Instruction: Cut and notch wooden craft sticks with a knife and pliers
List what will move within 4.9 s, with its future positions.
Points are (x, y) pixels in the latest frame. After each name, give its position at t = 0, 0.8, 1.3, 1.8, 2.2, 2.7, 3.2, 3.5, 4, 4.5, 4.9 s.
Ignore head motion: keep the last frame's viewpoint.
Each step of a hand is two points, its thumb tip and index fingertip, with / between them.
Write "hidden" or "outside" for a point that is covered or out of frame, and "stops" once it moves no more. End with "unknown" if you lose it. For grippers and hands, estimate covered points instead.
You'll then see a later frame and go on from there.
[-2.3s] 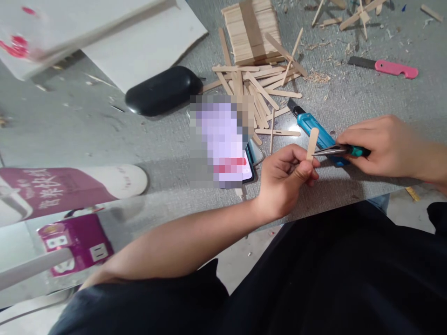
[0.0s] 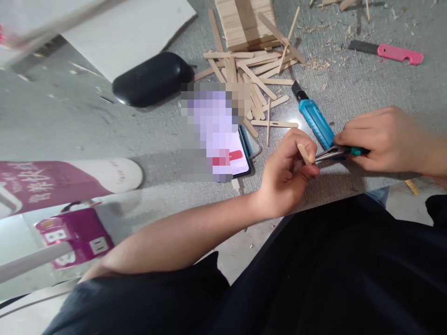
wooden craft stick: (308, 161) (313, 155) (310, 149) (308, 149) (310, 151) stops
green-handled needle-nose pliers: (344, 152) (345, 145) (345, 146) (345, 146) (345, 146) (343, 143) (345, 141) (346, 140) (346, 139) (348, 143) (346, 145)
left hand: (334, 174)/(310, 168) (339, 172)/(312, 154) (331, 161)/(319, 144) (318, 156)/(317, 136) (324, 160)/(320, 141) (319, 154)/(317, 142) (332, 164)/(317, 142) (335, 164)/(318, 141) (333, 164)/(319, 143) (335, 169)/(318, 154) (332, 163)/(311, 155)

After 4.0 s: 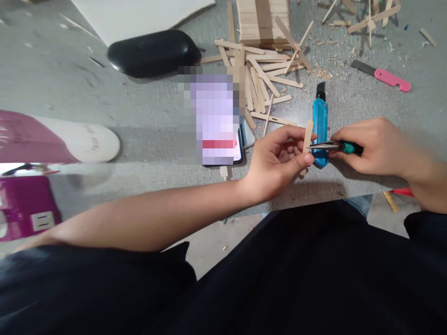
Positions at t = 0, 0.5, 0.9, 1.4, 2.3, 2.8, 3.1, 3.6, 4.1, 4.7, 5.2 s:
wooden craft stick: (306, 148) (306, 153) (304, 151) (304, 160) (303, 147) (304, 149) (304, 153) (305, 158) (312, 138) (356, 116) (326, 117)
green-handled needle-nose pliers: (338, 146) (339, 150) (337, 152) (337, 159) (337, 144) (337, 146) (337, 152) (337, 153) (333, 127) (400, 75) (355, 111)
left hand: (324, 164)/(313, 144) (325, 168)/(311, 154) (323, 163)/(304, 155) (314, 167)/(302, 165) (322, 160)/(307, 145) (323, 162)/(310, 147) (328, 168)/(307, 156) (333, 180)/(305, 163) (329, 149)/(314, 136) (383, 128)/(350, 109) (342, 125)/(322, 107)
right hand: (334, 152)/(336, 156) (333, 153)/(340, 160) (331, 155)/(339, 163) (335, 163)/(338, 168) (334, 148)/(331, 150) (335, 151)/(334, 155) (336, 156)/(339, 160) (333, 160)/(339, 163) (342, 130)/(337, 128) (408, 71)/(387, 77) (357, 116)/(348, 112)

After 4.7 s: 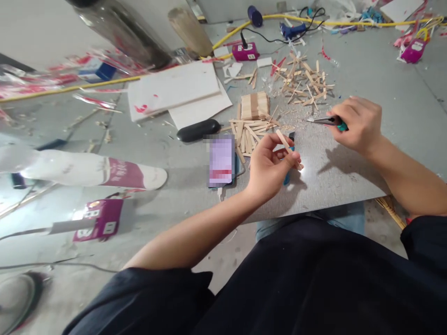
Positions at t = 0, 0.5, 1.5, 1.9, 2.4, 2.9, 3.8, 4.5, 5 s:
wooden craft stick: (288, 149) (286, 152) (286, 156) (285, 155) (288, 154) (290, 154) (285, 156) (285, 160) (286, 164)
green-handled needle-nose pliers: (331, 121) (314, 145) (316, 152) (315, 152) (316, 152) (318, 154) (319, 156) (318, 161) (317, 165)
left hand: (306, 154)/(287, 145) (295, 155)/(284, 146) (288, 161)/(293, 149) (289, 162)/(294, 151) (294, 161)/(296, 149) (296, 163)/(299, 151) (290, 164)/(294, 159) (289, 166)/(292, 163) (288, 167)/(290, 167)
right hand: (332, 119)/(326, 122) (314, 148)/(310, 146) (313, 156)/(311, 156) (313, 158)/(311, 157) (313, 157)/(313, 158) (314, 159)/(317, 160) (312, 161)/(314, 162) (312, 169)/(316, 170) (309, 183)/(322, 178)

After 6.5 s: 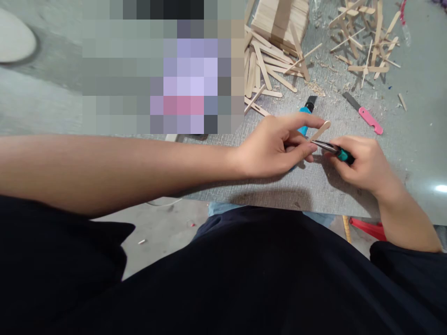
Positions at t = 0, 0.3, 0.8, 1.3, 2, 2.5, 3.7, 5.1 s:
wooden craft stick: (312, 139) (312, 139) (313, 128) (315, 132) (322, 148) (319, 148) (315, 131) (319, 130)
green-handled needle-nose pliers: (335, 150) (335, 149) (340, 144) (339, 146) (344, 150) (343, 151) (338, 142) (339, 141)
left hand: (312, 149)/(325, 127) (310, 149)/(326, 126) (309, 141)/(324, 117) (312, 146)/(327, 123) (313, 160)/(340, 144) (325, 168)/(326, 151) (322, 145)/(309, 148) (325, 141)/(310, 146)
right hand: (329, 157)/(327, 157) (328, 157)/(327, 156) (331, 151)/(332, 152) (331, 151)/(331, 152) (335, 150)/(337, 149) (337, 152)/(338, 152) (333, 143)/(336, 145) (327, 142)/(331, 145)

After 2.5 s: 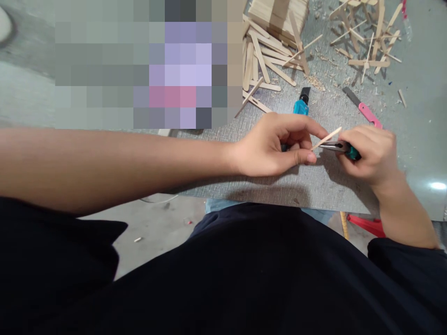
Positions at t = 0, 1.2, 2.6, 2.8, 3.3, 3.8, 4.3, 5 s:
wooden craft stick: (319, 143) (315, 126) (319, 124) stops
green-handled needle-nose pliers: (343, 147) (337, 138) stops
left hand: (325, 164)/(326, 146) (322, 140)/(309, 143) (325, 136)/(310, 142) (324, 140)/(311, 145) (324, 143)/(312, 144) (323, 143)/(313, 145) (320, 143)/(311, 145) (320, 146)/(312, 142)
right hand: (337, 148)/(337, 148) (333, 139)/(336, 142) (327, 138)/(331, 142) (326, 141)/(328, 144) (327, 142)/(328, 145) (327, 142)/(329, 146) (329, 144)/(334, 150) (327, 143)/(326, 140)

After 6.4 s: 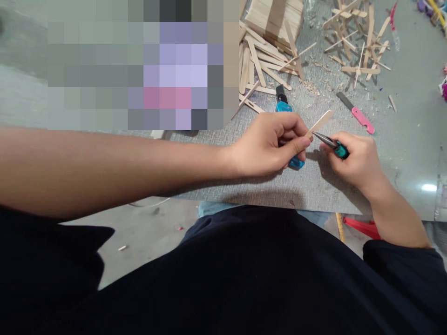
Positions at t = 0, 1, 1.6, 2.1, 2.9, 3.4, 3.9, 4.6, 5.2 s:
wooden craft stick: (312, 130) (315, 138) (314, 132) (313, 134) (313, 135) (314, 135) (313, 137) (302, 150) (301, 138)
green-handled needle-nose pliers: (333, 144) (338, 134) (336, 141) (336, 144) (336, 144) (336, 144) (336, 146) (330, 152) (334, 141)
left hand: (315, 148)/(301, 146) (331, 157)/(307, 157) (322, 150)/(308, 147) (315, 149)/(306, 147) (321, 152)/(308, 148) (323, 152)/(310, 148) (314, 151)/(306, 142) (324, 141)/(305, 145) (316, 120)/(300, 127)
right hand: (324, 146)/(327, 150) (341, 133)/(334, 130) (327, 146)/(327, 146) (326, 148)/(326, 149) (326, 149)/(325, 148) (328, 150)/(325, 149) (327, 151)/(327, 153) (323, 158)/(326, 157) (326, 144)/(329, 147)

